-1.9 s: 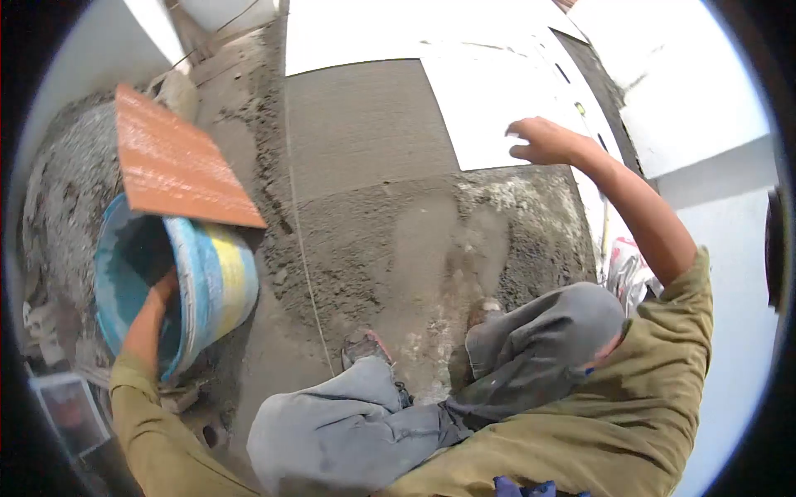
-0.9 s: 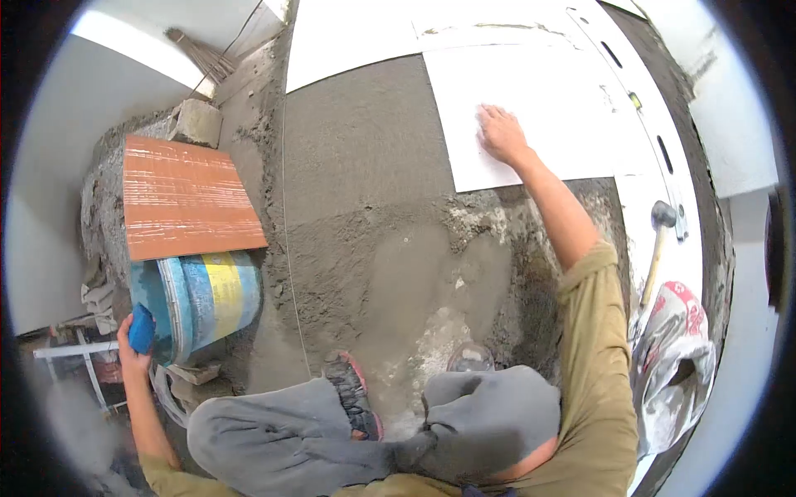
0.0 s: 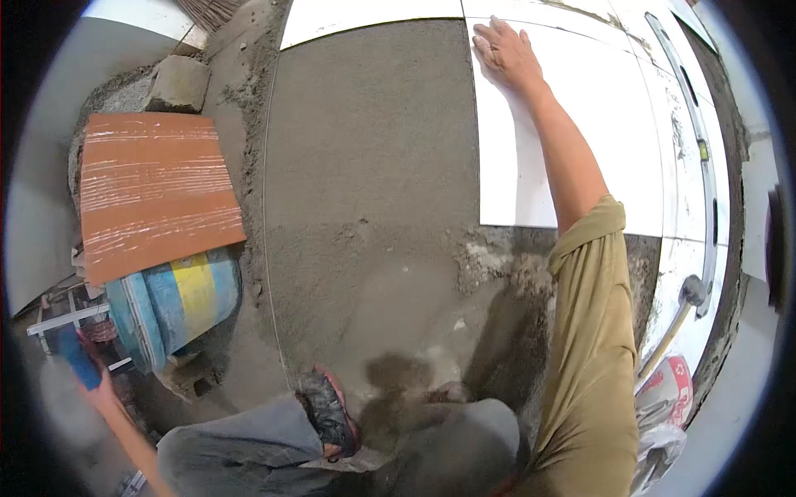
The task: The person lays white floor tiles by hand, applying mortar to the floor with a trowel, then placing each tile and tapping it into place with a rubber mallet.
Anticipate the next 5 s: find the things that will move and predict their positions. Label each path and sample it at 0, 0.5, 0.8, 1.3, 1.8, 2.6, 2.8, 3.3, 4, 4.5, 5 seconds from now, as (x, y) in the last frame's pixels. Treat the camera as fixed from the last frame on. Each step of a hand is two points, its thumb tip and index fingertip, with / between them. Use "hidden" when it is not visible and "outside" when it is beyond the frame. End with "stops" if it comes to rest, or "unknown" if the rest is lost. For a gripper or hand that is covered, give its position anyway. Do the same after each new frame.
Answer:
small blue plastic scoop: (80, 358) (318, 240) (443, 197) (448, 35) (425, 216) (411, 43) (219, 65) (141, 295) (116, 311) (71, 342) (416, 136)
left hand: (72, 359)/(75, 334) (342, 245)/(349, 198) (464, 203)/(456, 181) (448, 21)/(440, 24) (451, 210)/(440, 189) (435, 19)/(413, 22) (206, 20)/(236, 14) (141, 289)/(138, 276) (162, 268)/(161, 251) (64, 364)/(68, 279) (431, 137)/(420, 126)
right hand: (474, 44)/(479, 25) (529, 114)/(537, 89) (529, 113)/(537, 89) (532, 109)/(538, 87) (530, 111)/(538, 88) (534, 111)/(539, 89) (535, 111)/(538, 89) (571, 254)/(582, 259) (643, 316)/(650, 316) (623, 248)/(625, 247) (640, 284)/(641, 279)

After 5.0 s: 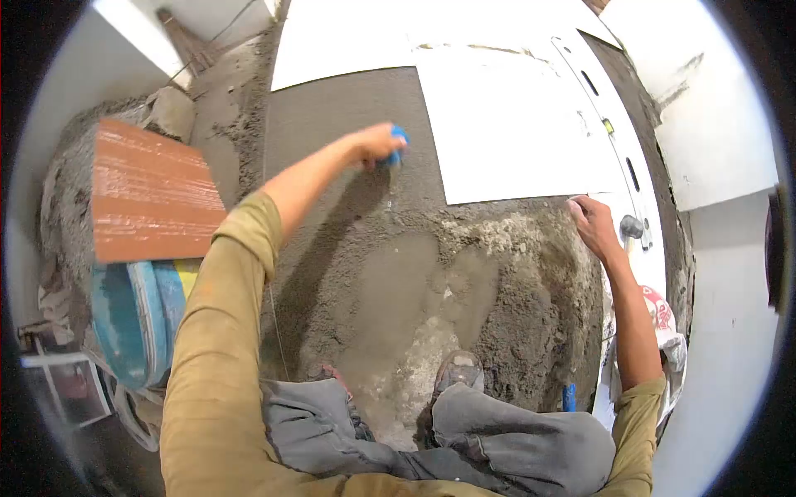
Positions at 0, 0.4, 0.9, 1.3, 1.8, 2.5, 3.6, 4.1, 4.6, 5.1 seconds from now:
small blue plastic scoop: (394, 147) (387, 152) (378, 79) (63, 249) (57, 273) (50, 313) (264, 98) (324, 172) (82, 302) (84, 316)
left hand: (406, 144)/(395, 141) (402, 151)/(402, 154) (388, 56)/(373, 56) (56, 228)/(60, 215) (169, 294)/(168, 290) unknown
right hand: (573, 205)/(573, 205) (560, 200)/(560, 202) (554, 204)/(555, 206) (551, 237)/(542, 215) (471, 351)/(471, 344) (424, 383)/(424, 384) (432, 368)/(430, 369) stops

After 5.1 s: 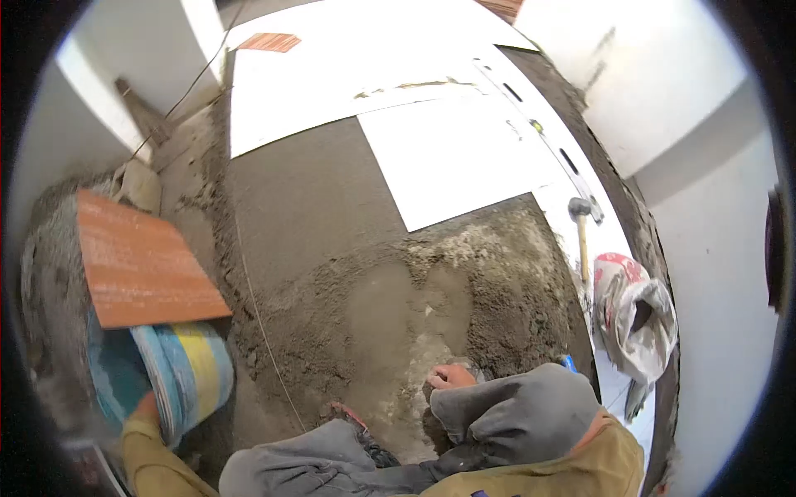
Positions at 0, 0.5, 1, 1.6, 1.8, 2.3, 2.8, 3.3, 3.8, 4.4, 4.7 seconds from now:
small blue plastic scoop: (92, 383) (96, 397) (294, 275) (283, 261) (265, 192) (221, 178) (142, 154) (108, 294) (113, 381) (326, 243) (297, 178)
left hand: (158, 355)/(156, 353) (75, 389)/(90, 366) (316, 268)/(311, 268) (299, 261)/(288, 266) (270, 176)/(261, 191) (270, 126)/(264, 134) (151, 129)/(142, 115) (150, 367)/(149, 363) (103, 381)/(108, 360) (348, 232)/(338, 237) (302, 162)/(292, 165)

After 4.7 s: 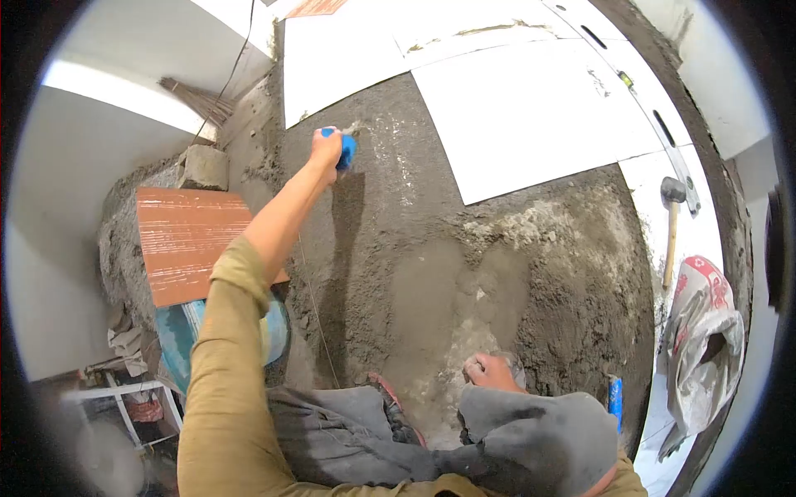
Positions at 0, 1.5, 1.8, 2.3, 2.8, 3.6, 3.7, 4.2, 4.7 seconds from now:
small blue plastic scoop: (340, 149) hidden hidden (190, 359) (195, 363) (193, 368) (191, 368) (191, 369) (184, 368)
left hand: (341, 133)/(335, 135) (195, 321)/(184, 316) (198, 338)/(185, 334) (196, 355)/(184, 349) (200, 359)/(195, 356) (195, 366)/(190, 361) (194, 366)/(189, 361) (193, 364)/(186, 356) (187, 364)/(180, 356)
right hand: (469, 366)/(469, 368) (719, 307)/(707, 308) (705, 303)/(698, 314) (712, 336)/(716, 333) (711, 328)/(702, 324) (373, 268)/(376, 250) (329, 234)/(333, 229) (290, 225)/(294, 234) (302, 180)/(302, 182)

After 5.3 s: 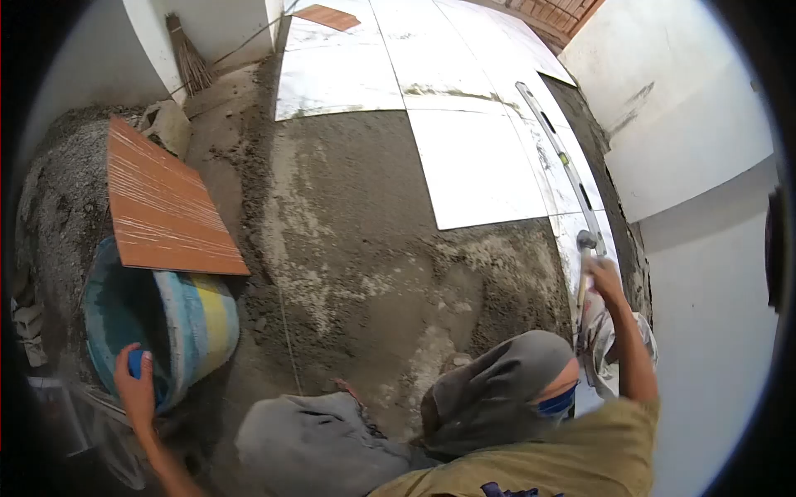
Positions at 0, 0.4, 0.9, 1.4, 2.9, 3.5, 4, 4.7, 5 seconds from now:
small blue plastic scoop: (136, 363) (140, 363) (142, 361) (138, 360) (136, 363) (111, 385) (102, 394) (114, 367) (108, 360)
left hand: (145, 356)/(138, 348) (149, 359)/(138, 352) (151, 355)/(141, 351) (145, 353)/(135, 345) (143, 350)/(134, 349) (116, 384)/(109, 370) (115, 389)/(100, 377) (121, 365)/(108, 352) (113, 359)/(102, 343)
right hand: (588, 265)/(587, 272) (606, 335)/(608, 335) (616, 327)/(609, 325) (582, 306)/(576, 309) (384, 154)/(379, 143) (416, 115)/(405, 106) (417, 117)/(407, 111) (416, 192)/(411, 188) (514, 205)/(513, 195)

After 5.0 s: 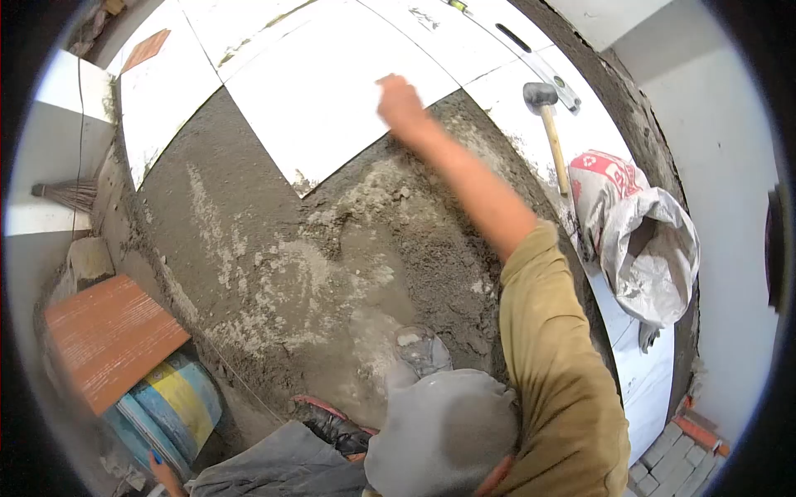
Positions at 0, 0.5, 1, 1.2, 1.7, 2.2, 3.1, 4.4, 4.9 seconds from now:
trowel with blue handle: hidden hidden (547, 315) (547, 315) (559, 328) (465, 296) (362, 256) (366, 257) (363, 251)
left hand: (157, 455)/(146, 448) (156, 453)/(144, 447) (160, 451)/(151, 441) (152, 436)/(143, 427) (160, 434)/(152, 425) (165, 435)/(164, 426) (162, 439)/(164, 432) (144, 446)/(142, 444) (109, 367)/(109, 360)
right hand: (386, 105)/(380, 91) (479, 93)/(463, 82) (480, 93)/(480, 85) (553, 174)/(559, 160) (553, 347)/(562, 339) (451, 333)/(458, 310) (342, 279)/(350, 275) (354, 283)/(360, 278) (354, 278)/(357, 273)

